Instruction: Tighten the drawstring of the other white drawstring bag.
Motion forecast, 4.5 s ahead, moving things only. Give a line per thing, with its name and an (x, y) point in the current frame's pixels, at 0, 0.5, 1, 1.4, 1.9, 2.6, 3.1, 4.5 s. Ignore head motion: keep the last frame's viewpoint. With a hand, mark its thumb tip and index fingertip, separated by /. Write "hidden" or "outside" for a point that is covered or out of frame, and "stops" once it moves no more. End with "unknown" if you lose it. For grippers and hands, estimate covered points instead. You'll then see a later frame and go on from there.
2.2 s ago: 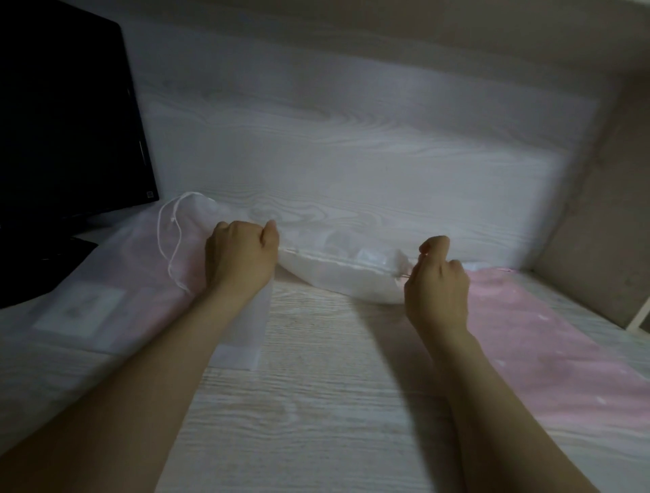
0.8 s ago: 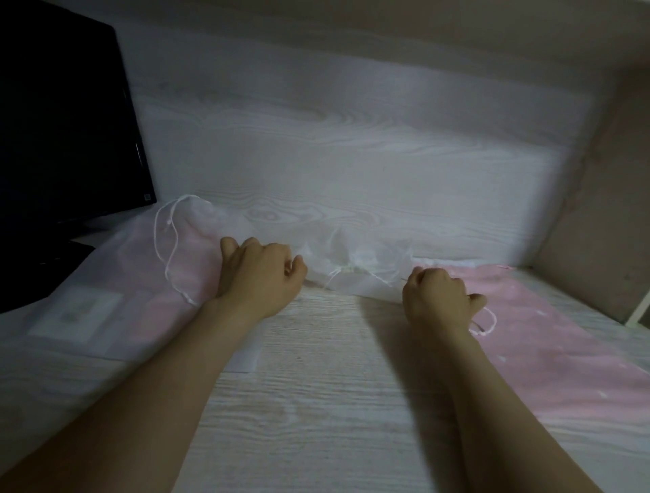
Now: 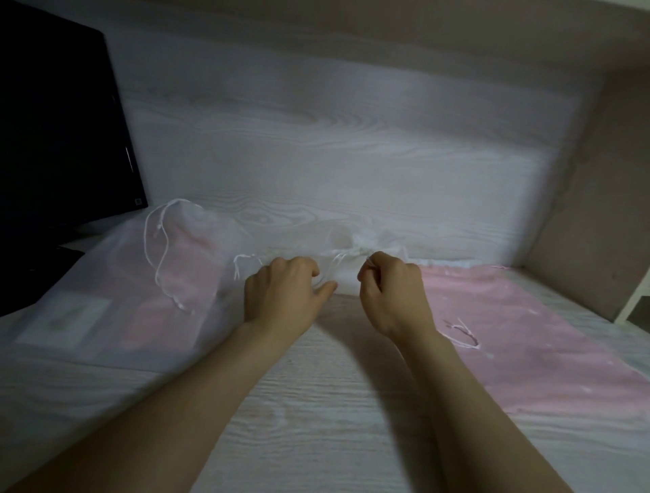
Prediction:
translucent white drawstring bag: (335, 256) (343, 257) (344, 267) (352, 296) (353, 303) (336, 313) (342, 313) (334, 319)
left hand: (336, 278)/(315, 272) (306, 240)/(305, 243) (328, 242)/(330, 245) (344, 294)/(344, 301) (332, 292)/(352, 284) (331, 274)/(338, 259) (347, 275)/(348, 296) (327, 271)/(330, 289)
right hand: (374, 269)/(366, 283) (388, 268)/(390, 270) (374, 276)/(387, 289) (401, 253)/(406, 258) (365, 247)/(375, 257) (361, 287)/(345, 241) (379, 267)/(365, 263) (315, 290)/(324, 266)

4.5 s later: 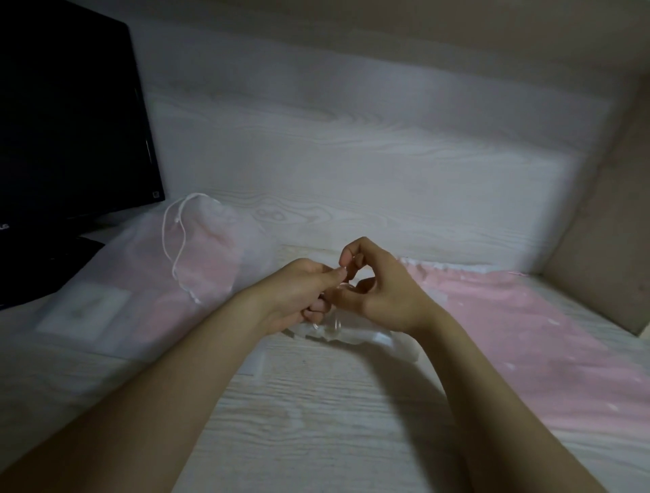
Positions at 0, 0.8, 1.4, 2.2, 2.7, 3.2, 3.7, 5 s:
translucent white drawstring bag: (350, 321) (353, 302) (355, 293) (347, 294) (352, 292) (353, 289) (357, 312) (352, 312)
left hand: (345, 272)/(347, 290) (325, 276)/(336, 272) (341, 259)/(343, 265) (310, 237)/(306, 251) (331, 265)/(325, 274) (323, 248)/(307, 265) (325, 231)/(328, 252) (336, 267)/(335, 274)
right hand: (333, 291)/(343, 266) (355, 262)/(344, 273) (356, 249)/(345, 256) (353, 257)/(360, 277) (365, 252)/(366, 266) (360, 259)/(373, 273) (352, 275)/(360, 283) (356, 259)/(352, 270)

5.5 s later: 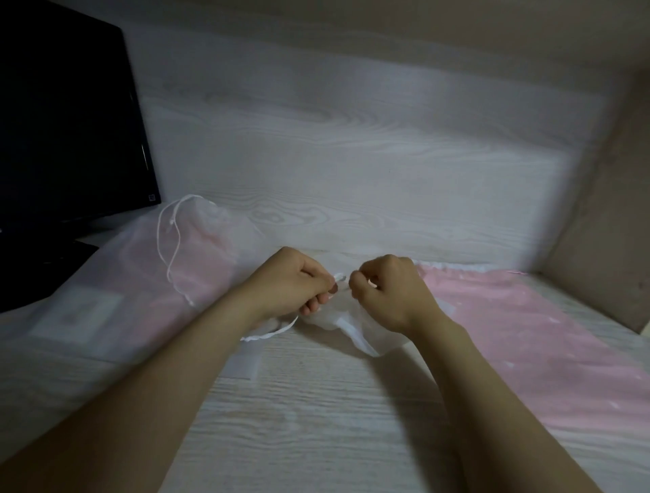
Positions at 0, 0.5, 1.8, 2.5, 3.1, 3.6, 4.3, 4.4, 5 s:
translucent white drawstring bag: (350, 315) (355, 317) (348, 311) (346, 304) (348, 295) (345, 308) (345, 293) (347, 296) (342, 292)
left hand: (330, 282)/(333, 294) (343, 294)/(341, 310) (329, 286)/(330, 297) (328, 273)/(337, 264) (298, 221)/(314, 238) (272, 195)/(277, 215) (283, 218)/(276, 237) (299, 237)/(288, 246) (300, 276)/(329, 253)
right hand: (358, 274)/(368, 295) (373, 229)/(378, 251) (333, 283)/(329, 283) (347, 270)/(337, 274) (358, 257)/(353, 264) (335, 275)/(332, 276) (366, 262)/(363, 269) (368, 262)/(368, 268) (341, 254)/(345, 256)

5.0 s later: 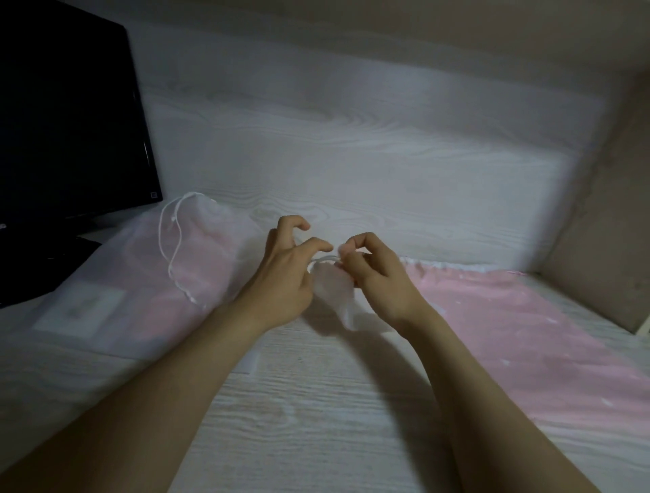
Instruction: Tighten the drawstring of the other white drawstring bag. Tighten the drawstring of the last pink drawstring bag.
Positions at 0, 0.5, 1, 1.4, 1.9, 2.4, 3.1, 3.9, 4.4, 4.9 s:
translucent white drawstring bag: (340, 290) (371, 264) (431, 267) (244, 255) (198, 294) (185, 300) (161, 289) stops
pink drawstring bag: (523, 350) (523, 350) (523, 350) (523, 350) (523, 350) (523, 350) (523, 350) (493, 343) (388, 277) (344, 252)
left hand: (300, 274)/(328, 251) (337, 240)/(318, 208) (359, 96)/(326, 128) (224, 87)/(171, 66) (209, 273)/(192, 227) (219, 272)/(213, 234) (288, 263)/(296, 247) (331, 282)/(340, 287) (303, 264)/(319, 229) (285, 240)/(307, 219)
right hand: (340, 252)/(344, 254) (402, 233)/(392, 223) (530, 105)/(625, 45) (382, 168)/(353, 150) (220, 291)/(264, 219) (220, 281)/(237, 234) (348, 288)/(349, 266) (409, 276)/(402, 260) (436, 253)/(429, 241) (408, 274)/(407, 245)

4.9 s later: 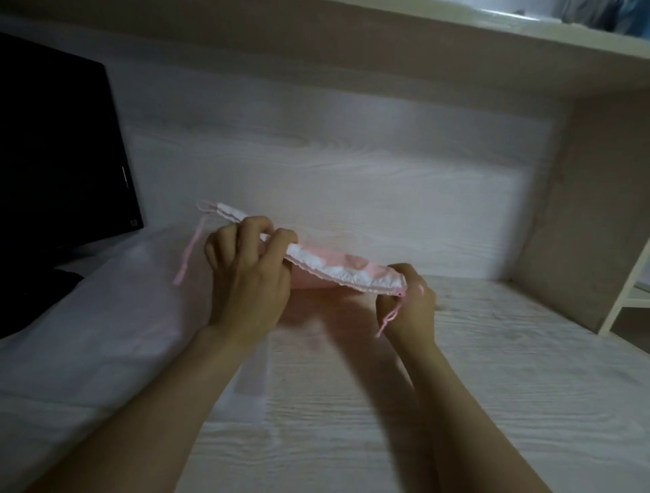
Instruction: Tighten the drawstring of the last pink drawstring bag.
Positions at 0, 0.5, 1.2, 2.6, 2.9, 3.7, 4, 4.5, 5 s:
pink drawstring bag: (325, 270) (317, 263) (337, 251) (319, 263) (321, 261) (327, 271) (333, 276) (335, 274) (330, 276)
left hand: (265, 264)/(286, 243) (260, 288)/(271, 270) (242, 254)/(241, 237) (202, 226)/(215, 245) (223, 229)/(216, 249) (211, 225)/(210, 245) (259, 259)/(252, 255) (308, 267)/(283, 302) (271, 250)/(264, 279)
right hand: (385, 289)/(383, 262) (343, 264)/(366, 242) (422, 252)/(424, 258) (399, 291)/(402, 283) (405, 276)/(393, 283) (451, 280)/(434, 295) (450, 269)/(432, 282) (423, 258)/(410, 262) (403, 257)/(395, 266)

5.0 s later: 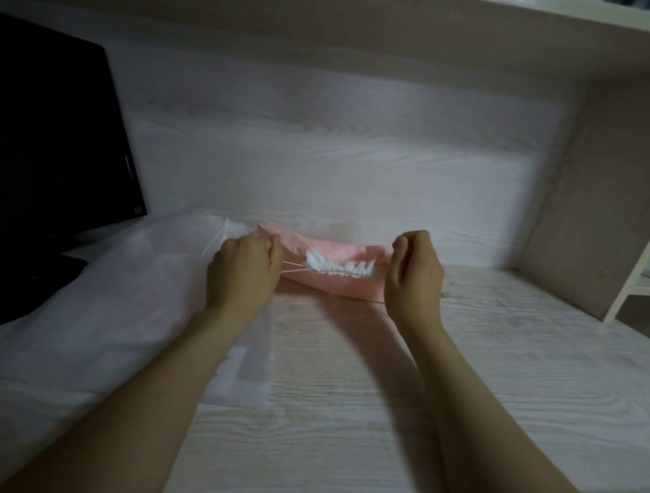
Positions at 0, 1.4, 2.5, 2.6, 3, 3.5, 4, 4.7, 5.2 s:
pink drawstring bag: (333, 264) (335, 273) (337, 276) (337, 275) (334, 273) (338, 273) (338, 277) (330, 283) (330, 295)
left hand: (275, 235)/(267, 264) (283, 249)/(302, 238) (328, 278)/(307, 289) (322, 276)/(314, 289) (322, 273)/(317, 284) (320, 272)/(324, 282) (312, 254)/(308, 270) (317, 270)/(335, 234) (329, 302)/(361, 231)
right hand: (408, 242)/(400, 251) (375, 280)/(380, 252) (388, 260)/(375, 247) (409, 261)/(392, 243) (347, 272)/(363, 264) (382, 281)/(377, 263) (376, 278)/(356, 249) (339, 282)/(342, 307) (336, 277)/(331, 291)

